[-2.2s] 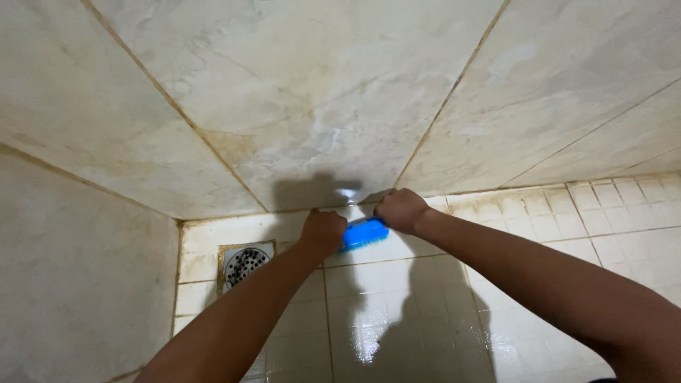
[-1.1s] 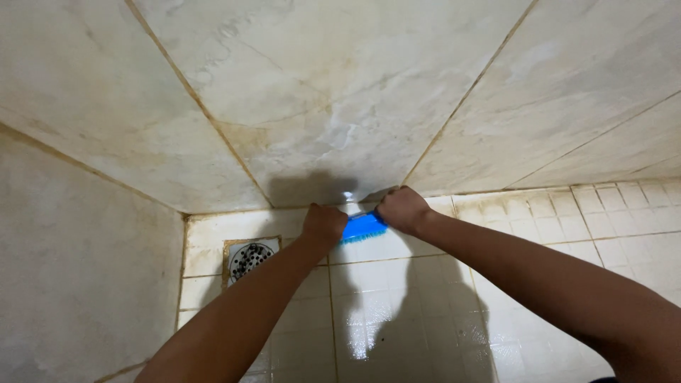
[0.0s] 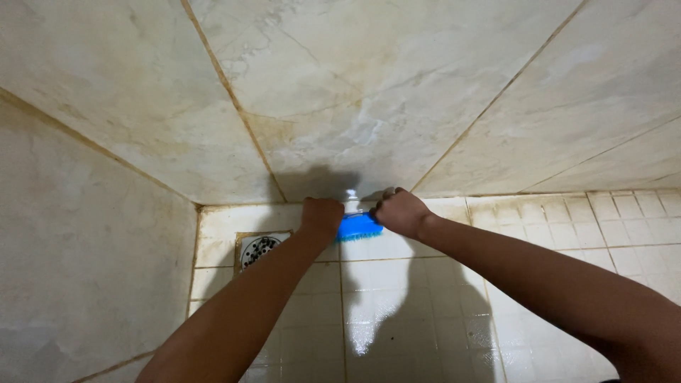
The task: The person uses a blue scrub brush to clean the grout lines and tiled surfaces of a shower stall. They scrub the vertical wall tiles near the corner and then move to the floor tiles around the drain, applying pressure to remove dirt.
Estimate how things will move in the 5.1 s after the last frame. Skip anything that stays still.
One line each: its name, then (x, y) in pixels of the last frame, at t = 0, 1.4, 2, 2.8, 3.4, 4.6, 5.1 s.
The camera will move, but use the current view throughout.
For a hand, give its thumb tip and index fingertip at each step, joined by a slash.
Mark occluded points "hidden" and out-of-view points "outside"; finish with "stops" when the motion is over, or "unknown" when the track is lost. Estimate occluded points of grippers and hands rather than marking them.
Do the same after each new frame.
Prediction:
blue scrub brush: (356, 227) (368, 226) (374, 223) (377, 220) (386, 220) (379, 222) (362, 239)
left hand: (331, 219)/(331, 221) (341, 230)/(341, 218) (347, 229)/(347, 221) (351, 226)/(350, 221) (357, 223)/(357, 220) (350, 226)/(350, 224) (342, 239)/(345, 237)
right hand: (385, 222)/(387, 222) (393, 218)/(399, 218) (400, 219)/(407, 215) (408, 209)/(411, 209) (413, 212)/(416, 212) (411, 217)/(412, 218) (380, 231)/(376, 227)

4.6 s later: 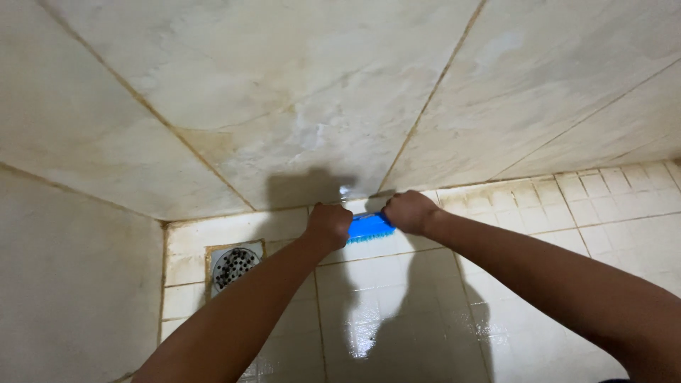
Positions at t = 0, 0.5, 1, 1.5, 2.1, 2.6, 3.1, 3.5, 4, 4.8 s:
blue scrub brush: (367, 228) (352, 245) (350, 237) (359, 235) (358, 245) (350, 263) (360, 264) (360, 265) (360, 263) (343, 261)
left hand: (339, 234)/(339, 232) (333, 247)/(336, 245) (341, 231)/(337, 232) (344, 233)/(345, 231) (344, 241)/(342, 239) (332, 266)/(332, 260) (343, 259)/(345, 257) (341, 264)/(342, 258) (346, 258)/(347, 253) (324, 260)/(327, 252)
right hand: (398, 220)/(400, 221) (368, 236)/(364, 232) (364, 232)/(353, 229) (377, 232)/(370, 230) (370, 242)/(370, 240) (367, 261)/(356, 255) (377, 264)/(367, 259) (376, 264)/(371, 256) (375, 259)/(367, 253) (356, 260)/(352, 254)

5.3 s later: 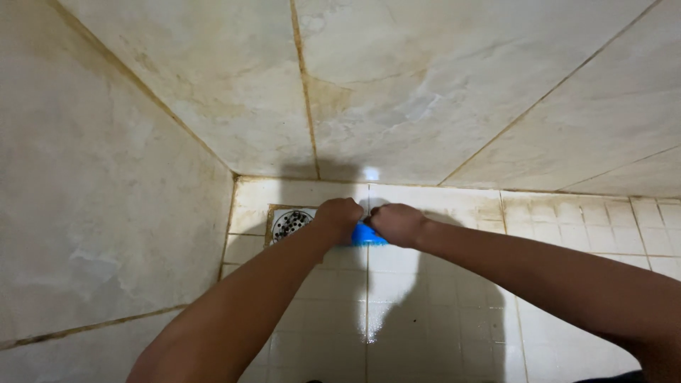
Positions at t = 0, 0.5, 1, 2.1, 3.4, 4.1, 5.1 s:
blue scrub brush: (364, 234) (366, 239) (374, 238) (376, 237) (368, 238) (379, 241) (387, 239)
left hand: (350, 229)/(350, 223) (350, 227)/(352, 225) (356, 231)/(357, 226) (361, 226)/(360, 227) (350, 240)/(354, 227) (360, 243)/(361, 233) (365, 237)/(368, 228)
right hand: (380, 232)/(379, 232) (380, 237)/(378, 235) (386, 240)/(388, 234) (388, 240)/(388, 230) (382, 243)/(378, 232) (395, 243)/(391, 236) (405, 238)/(407, 235)

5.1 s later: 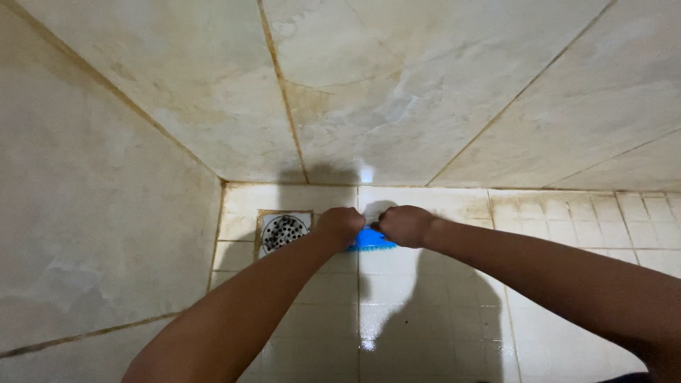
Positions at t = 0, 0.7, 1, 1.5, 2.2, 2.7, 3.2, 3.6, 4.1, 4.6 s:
blue scrub brush: (370, 239) (382, 237) (389, 229) (389, 230) (419, 238) (416, 236) (431, 234) (429, 234) (430, 228) (431, 225)
left hand: (349, 239)/(352, 229) (360, 232)/(363, 229) (385, 214)/(382, 217) (369, 228)/(371, 222) (397, 245)/(392, 238) (387, 242)/(383, 241) (402, 228)/(402, 226) (409, 242)/(407, 230) (404, 231)/(408, 222) (409, 234)/(410, 222)
right hand: (388, 238)/(390, 235) (399, 227)/(396, 228) (405, 224)/(406, 227) (427, 231)/(412, 215) (448, 233)/(439, 233) (440, 225)/(435, 227) (458, 231)/(453, 229) (452, 222)/(452, 224) (457, 220)/(456, 222) (455, 216)/(456, 218)

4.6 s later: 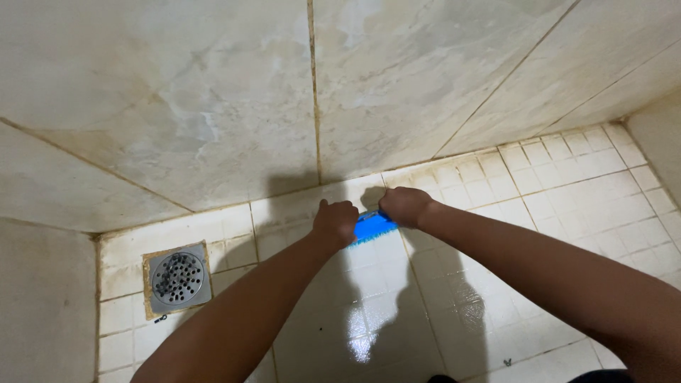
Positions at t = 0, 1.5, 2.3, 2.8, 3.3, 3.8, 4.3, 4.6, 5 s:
blue scrub brush: (370, 227) (369, 208) (369, 217) (365, 203) (365, 206) (370, 220) (374, 230) (373, 233) (384, 235)
left hand: (350, 240)/(349, 228) (349, 219)/(346, 208) (344, 222)/(345, 220) (343, 209)/(341, 209) (341, 212)/(344, 210) (343, 230)/(346, 224) (348, 238)/(352, 233) (348, 241)/(350, 237) (358, 238)/(360, 239)
right hand: (392, 212)/(394, 214) (396, 200)/(397, 203) (392, 208)/(397, 206) (389, 192)/(389, 192) (394, 194)/(397, 196) (397, 209)/(398, 211) (398, 220)/(403, 219) (398, 219)/(402, 219) (407, 225)/(411, 224)

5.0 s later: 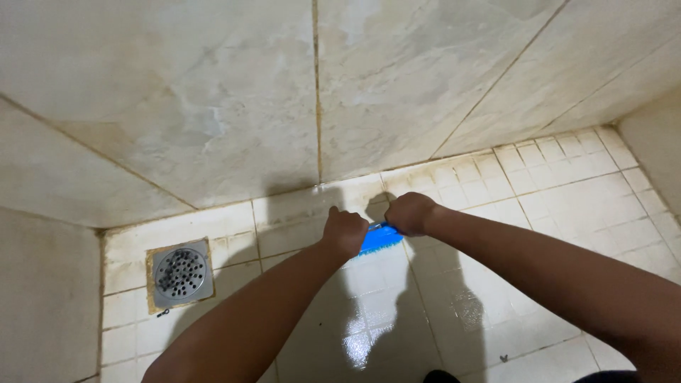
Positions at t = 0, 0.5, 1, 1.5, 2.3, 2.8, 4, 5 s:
blue scrub brush: (378, 237) (373, 244) (371, 243) (368, 244) (357, 243) (360, 238) (367, 232) (370, 228)
left hand: (352, 240)/(355, 241) (348, 238)/(349, 243) (345, 241)/(348, 245) (341, 243)/(343, 248) (331, 240)/(333, 242) (337, 237)/(337, 241) (343, 230)/(346, 234) (350, 225)/(350, 228)
right hand: (401, 227)/(405, 226) (399, 243)/(403, 234) (395, 241)/(400, 233) (393, 242)/(398, 233) (381, 240)/(389, 232) (384, 232)/(392, 226) (389, 222)/(380, 221) (390, 220)/(393, 221)

